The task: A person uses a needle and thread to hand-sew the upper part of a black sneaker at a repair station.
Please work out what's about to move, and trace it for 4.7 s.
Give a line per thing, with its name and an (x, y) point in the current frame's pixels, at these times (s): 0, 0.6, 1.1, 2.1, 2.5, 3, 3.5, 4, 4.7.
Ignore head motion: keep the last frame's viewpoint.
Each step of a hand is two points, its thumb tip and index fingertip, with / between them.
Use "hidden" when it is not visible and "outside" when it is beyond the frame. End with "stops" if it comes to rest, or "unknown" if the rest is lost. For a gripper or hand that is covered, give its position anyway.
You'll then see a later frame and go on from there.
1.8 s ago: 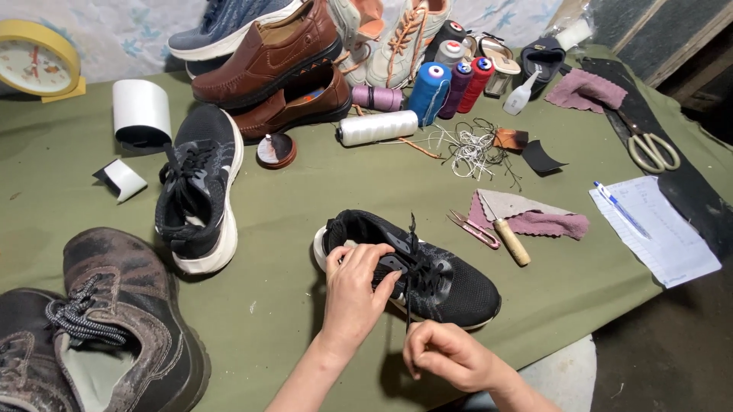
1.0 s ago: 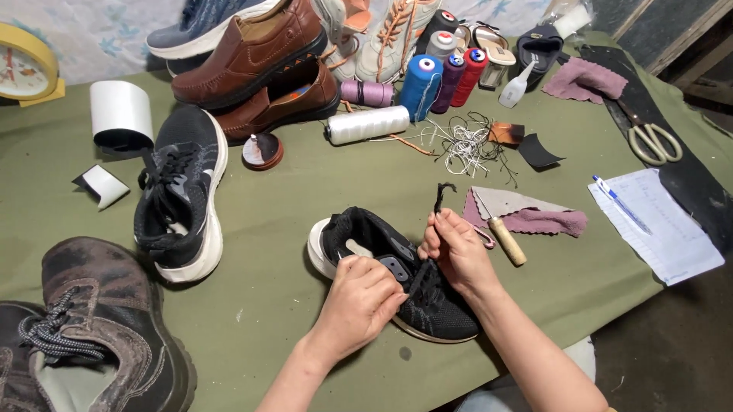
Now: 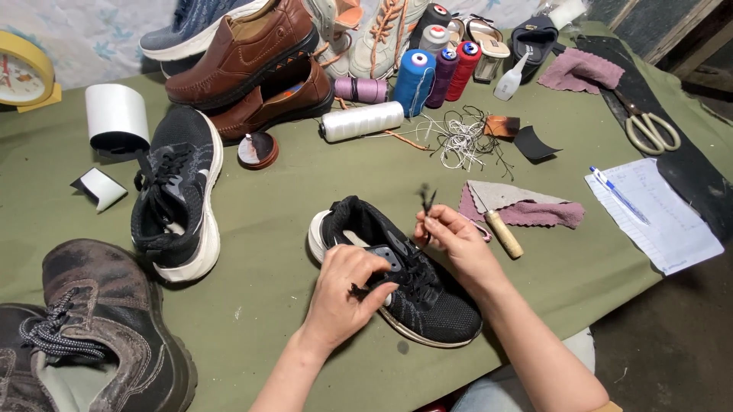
black sneaker with white sole: (396, 275) (364, 258) (354, 252) (412, 282) (413, 283) (404, 283) (401, 286) stops
left hand: (395, 284)/(386, 273) (363, 270)/(350, 267) (365, 285)/(343, 243) (397, 315)/(360, 327) (424, 309)/(384, 298) (378, 286)/(381, 270) (376, 269)/(380, 268) (381, 271)/(383, 270) (372, 272)/(372, 272)
right hand: (427, 223)/(426, 219) (423, 242)/(420, 232) (386, 283)/(377, 252) (426, 239)/(414, 237) (421, 242)/(418, 250) (430, 239)/(417, 227) (399, 263)/(398, 264) (391, 262)/(397, 257) (385, 261)/(384, 254)

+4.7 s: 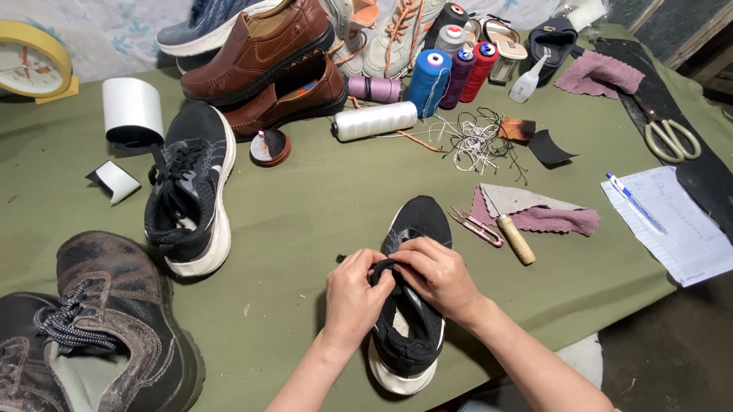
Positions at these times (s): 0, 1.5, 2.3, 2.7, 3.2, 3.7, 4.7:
left hand: (381, 274)/(381, 273) (374, 262)/(372, 256) (409, 287)/(412, 281) (402, 274)/(406, 270) (385, 274)/(384, 285) (383, 269)/(383, 270) (369, 255)/(371, 259)
right hand: (396, 263)/(395, 255) (383, 253)/(380, 252) (420, 279)/(426, 268) (419, 284)/(419, 270) (410, 269)/(407, 269) (406, 273)/(398, 266) (400, 274)/(397, 253)

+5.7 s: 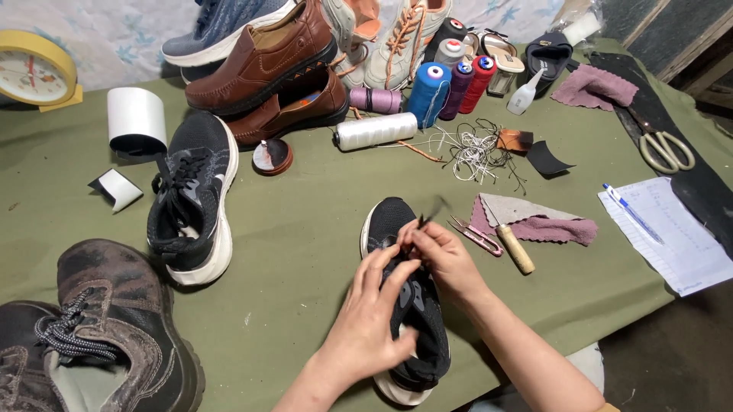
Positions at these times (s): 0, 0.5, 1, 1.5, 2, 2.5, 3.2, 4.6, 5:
black sneaker with white sole: (403, 295) (386, 264) (376, 263) (376, 267) (390, 274) (397, 275) (396, 277) (396, 276) (388, 263)
left hand: (409, 330)/(415, 263) (430, 313)/(413, 287) (342, 298)/(354, 253) (375, 277)/(372, 266) (382, 285)/(385, 283) (385, 282)/(389, 291) (382, 279)/(380, 251) (387, 289)/(387, 280) (380, 269)/(359, 252)
right hand: (412, 234)/(405, 242) (425, 237)/(411, 232) (435, 236)/(423, 234) (432, 241)/(418, 239) (432, 244)/(421, 244) (405, 271)/(402, 275) (399, 276)/(396, 278) (395, 295)/(397, 287) (394, 259)/(398, 254)

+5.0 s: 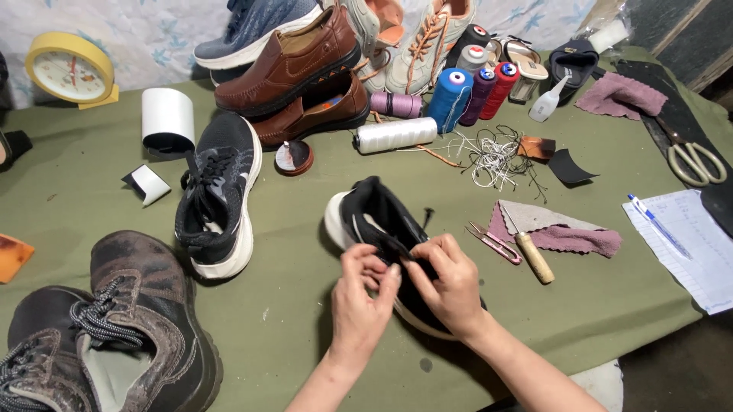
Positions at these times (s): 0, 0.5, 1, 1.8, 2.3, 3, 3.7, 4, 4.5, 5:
black sneaker with white sole: (403, 263) (418, 285) (410, 314) (414, 313) (412, 312) (413, 313) (409, 322) stops
left hand: (396, 270)/(375, 252) (384, 260)/(391, 269) (398, 273)/(405, 284) (405, 274)/(400, 295) (397, 285)/(399, 288) (399, 286)/(405, 289) (403, 286)/(407, 277) (396, 284)/(400, 277) (403, 287)/(407, 275) (417, 296)/(423, 290)
right hand: (409, 259)/(414, 255) (401, 286)/(392, 273) (419, 279)/(413, 275) (410, 286)/(420, 293) (404, 285)/(409, 283) (407, 282)/(408, 280) (410, 278)/(410, 268) (409, 280)/(405, 268) (413, 277)/(421, 273) (434, 293)/(432, 284)

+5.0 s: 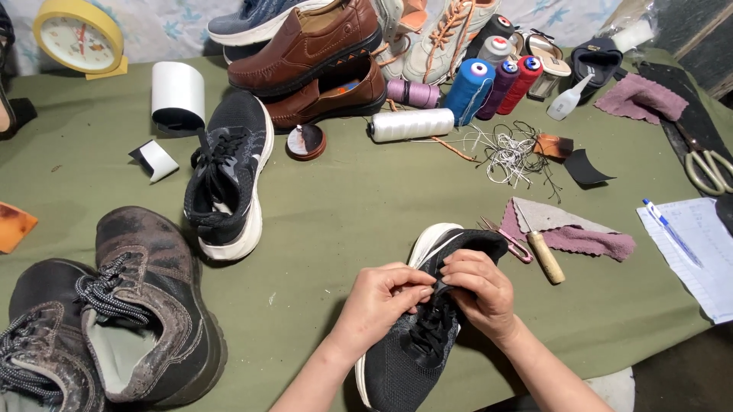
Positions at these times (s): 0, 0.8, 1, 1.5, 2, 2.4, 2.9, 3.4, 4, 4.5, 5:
black sneaker with white sole: (424, 317) (417, 314) (415, 315) (412, 313) (423, 313) (432, 309) (434, 307) stops
left hand: (429, 291)/(436, 285) (397, 267)/(402, 268) (388, 257)/(394, 254) (380, 247)/(379, 237) (387, 251)/(387, 244) (384, 256)/(380, 251) (428, 306)/(424, 290) (435, 299)/(428, 295) (436, 303)/(433, 297) (443, 303)/(437, 303) (431, 304)/(427, 308)
right hand: (448, 289)/(446, 279) (435, 284)/(431, 274) (470, 265)/(443, 245) (462, 274)/(446, 271) (496, 270)/(483, 294) (485, 244)/(486, 273) (475, 248)/(476, 270) (457, 302)/(456, 300) (465, 284)/(474, 286) (462, 269)/(457, 269) (455, 270)/(454, 276)

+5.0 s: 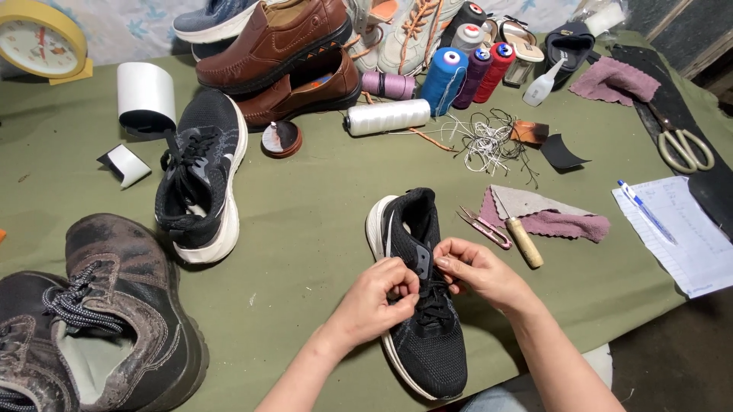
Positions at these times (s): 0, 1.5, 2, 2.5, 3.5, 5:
black sneaker with white sole: (418, 294) (416, 292) (416, 293) (414, 292) (415, 286) (410, 281)
left hand: (413, 296)/(409, 299) (419, 278)/(415, 282) (421, 289)/(413, 275) (411, 274)/(409, 278) (380, 275)/(379, 273) (399, 258)/(406, 247)
right hand: (436, 261)/(436, 266) (439, 264)/(438, 268) (434, 270)/(436, 274) (439, 262)/(436, 270) (469, 231)/(462, 221) (407, 254)/(403, 256)

